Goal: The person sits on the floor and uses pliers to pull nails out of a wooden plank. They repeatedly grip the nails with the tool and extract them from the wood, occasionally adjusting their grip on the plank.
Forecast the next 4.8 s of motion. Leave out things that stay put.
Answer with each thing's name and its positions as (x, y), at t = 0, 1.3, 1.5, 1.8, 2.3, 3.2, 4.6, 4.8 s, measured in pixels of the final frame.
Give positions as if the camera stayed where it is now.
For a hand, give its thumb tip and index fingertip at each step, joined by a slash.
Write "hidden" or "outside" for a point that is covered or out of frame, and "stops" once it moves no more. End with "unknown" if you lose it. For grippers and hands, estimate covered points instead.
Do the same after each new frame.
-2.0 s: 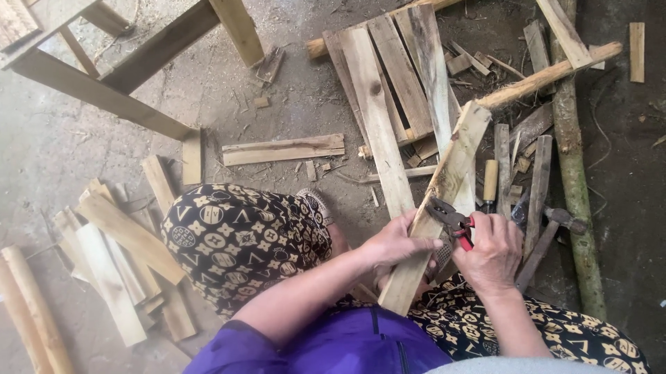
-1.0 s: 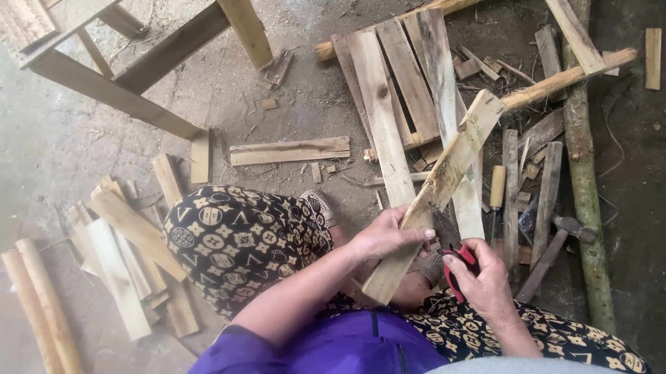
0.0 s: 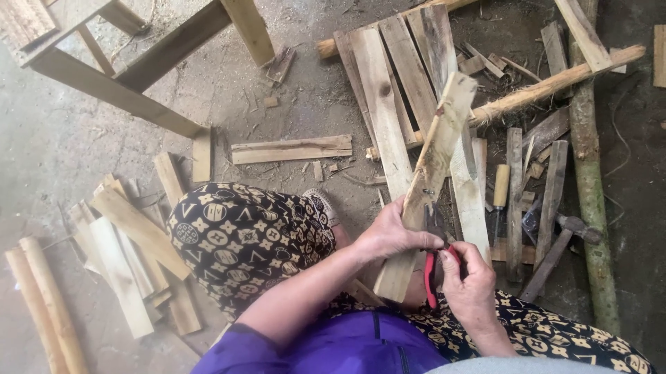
light wooden plank with nails: (429, 185) (425, 231) (423, 229) (417, 227) (416, 223) (413, 220) (456, 114) (494, 60)
red and black pliers: (438, 251) (432, 285) (425, 276) (418, 274) (421, 266) (426, 252) (493, 261) (492, 257)
left hand: (435, 245)/(430, 209) (412, 265)/(399, 267) (408, 262)/(402, 262) (403, 259)/(395, 257) (401, 252)/(397, 247) (398, 254)/(397, 235) (380, 179)/(377, 175) (387, 105)/(372, 108)
right hand: (443, 256)/(448, 250) (435, 300)/(441, 275) (392, 319)/(436, 263) (405, 304)/(432, 259) (419, 299)/(437, 254) (436, 276)/(435, 255) (472, 276)/(473, 237) (469, 271)/(480, 230)

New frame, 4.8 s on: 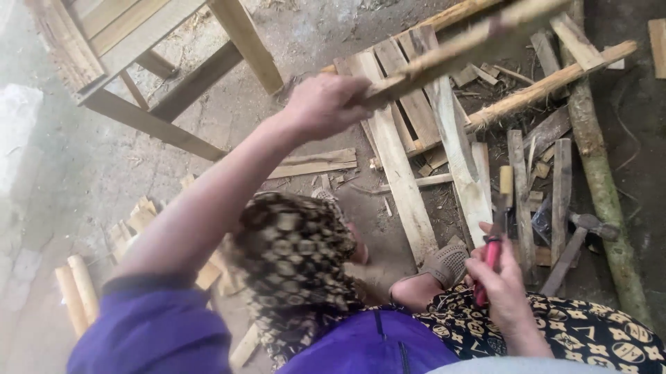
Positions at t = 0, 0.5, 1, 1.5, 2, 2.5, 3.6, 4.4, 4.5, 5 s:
light wooden plank with nails: (447, 56) (422, 166) (426, 161) stops
red and black pliers: (492, 248) (439, 222) (423, 199) (419, 182) (421, 188) (422, 193) (418, 196) (425, 205) stops
left hand: (373, 106)/(361, 110) (406, 175)/(407, 170) (401, 167)/(406, 158) (405, 198)/(406, 188) (416, 207)/(418, 205) (421, 202)/(422, 202) (426, 213)/(414, 211) (424, 209)/(420, 212) (423, 214)/(419, 216) (430, 217)/(426, 218)
right hand: (469, 262)/(481, 222) (440, 229)/(446, 217) (424, 208)/(431, 203) (425, 193)/(427, 188) (429, 197)/(432, 190) (426, 200)/(424, 194) (420, 201)/(422, 202) (414, 225)/(439, 211) (413, 226)/(441, 208) (419, 231)/(437, 216)

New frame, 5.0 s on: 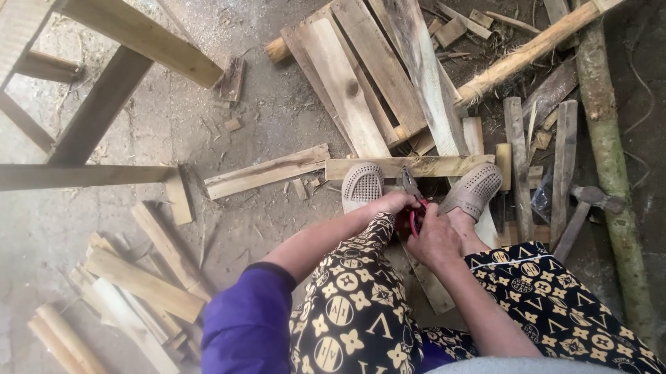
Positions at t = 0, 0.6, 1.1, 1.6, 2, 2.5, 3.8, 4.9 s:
red and black pliers: (415, 199) (412, 206) (410, 208) (414, 209) (417, 211) (420, 210) (435, 202) (437, 207)
left hand: (422, 208)/(417, 206) (426, 200)/(419, 203) (434, 206)/(420, 210) (424, 198)/(418, 207) (424, 200)/(418, 209) (425, 204)/(421, 213) (397, 201)/(400, 197) (439, 218)/(438, 217)
right hand: (411, 236)/(429, 214) (401, 237)/(416, 215) (399, 233)/(402, 222) (417, 221)/(409, 212) (415, 224)/(409, 216) (418, 226)/(416, 220) (443, 238)/(453, 218) (436, 244)/(456, 219)

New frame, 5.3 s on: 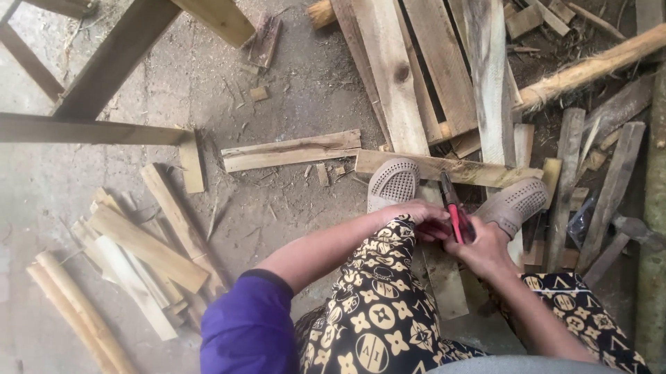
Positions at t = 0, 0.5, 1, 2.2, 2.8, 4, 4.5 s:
left hand: (449, 216)/(449, 216) (453, 202)/(447, 206) (453, 195)/(461, 203) (459, 195)/(462, 209) (464, 198)/(469, 200) (457, 195)/(453, 202) (463, 191)/(463, 197)
right hand: (446, 248)/(459, 234) (433, 245)/(448, 226) (450, 233)/(431, 219) (450, 245)/(477, 212) (445, 251)/(457, 222) (435, 252)/(467, 219) (453, 243)/(471, 219)

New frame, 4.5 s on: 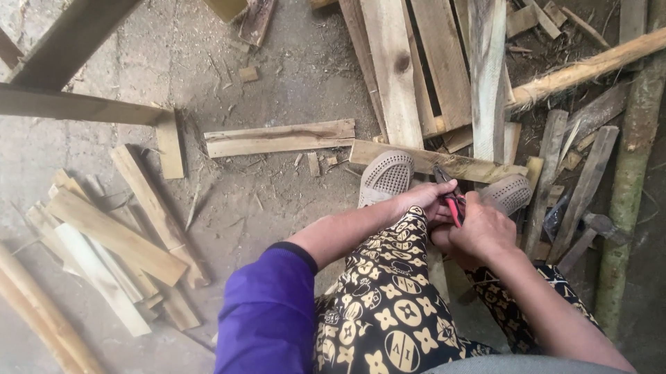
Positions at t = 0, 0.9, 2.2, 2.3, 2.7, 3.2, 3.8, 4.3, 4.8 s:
red and black pliers: (451, 196) (442, 200) (445, 196) (444, 198) (444, 196) (442, 205) (442, 205) (443, 202) (482, 246)
left hand: (458, 181)/(455, 188) (453, 183)/(442, 188) (448, 182)/(444, 194) (448, 181)/(444, 196) (459, 184)/(459, 195) (461, 196)/(446, 204) (455, 200)/(447, 200) (466, 202)/(454, 202) (411, 160)/(414, 131)
right hand: (450, 231)/(467, 208) (447, 215)/(431, 199) (447, 214)/(444, 205) (447, 215)/(445, 209) (433, 223)/(434, 212) (440, 225)/(440, 219) (437, 225)/(437, 217) (437, 222)/(438, 216) (485, 291)/(491, 245)

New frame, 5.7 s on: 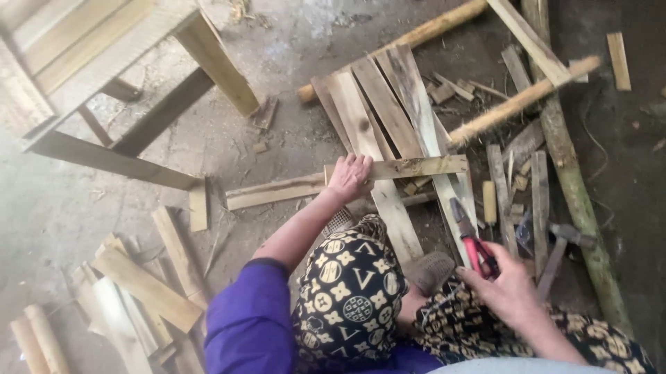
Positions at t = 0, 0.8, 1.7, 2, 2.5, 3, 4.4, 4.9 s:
light wooden plank with nails: (396, 168) (361, 130) (378, 145) (371, 149) (372, 157) (375, 155) (405, 145) (391, 163)
red and black pliers: (471, 241) (413, 206) (401, 191) (401, 193) (407, 179) (429, 175) (459, 191) (412, 214)
left hand: (369, 183)/(366, 164) (340, 163)/(365, 180) (385, 190)/(388, 190) (377, 191)/(383, 192) (380, 203)/(374, 199) (379, 204)/(379, 204) (368, 201)/(370, 195) (356, 201)/(353, 186)
right hand: (459, 271)/(480, 245) (422, 231)/(427, 209) (401, 212)/(406, 193) (398, 222)/(397, 207) (419, 202)/(416, 183) (433, 200)/(430, 185) (449, 214)/(447, 206) (413, 232)/(408, 237)

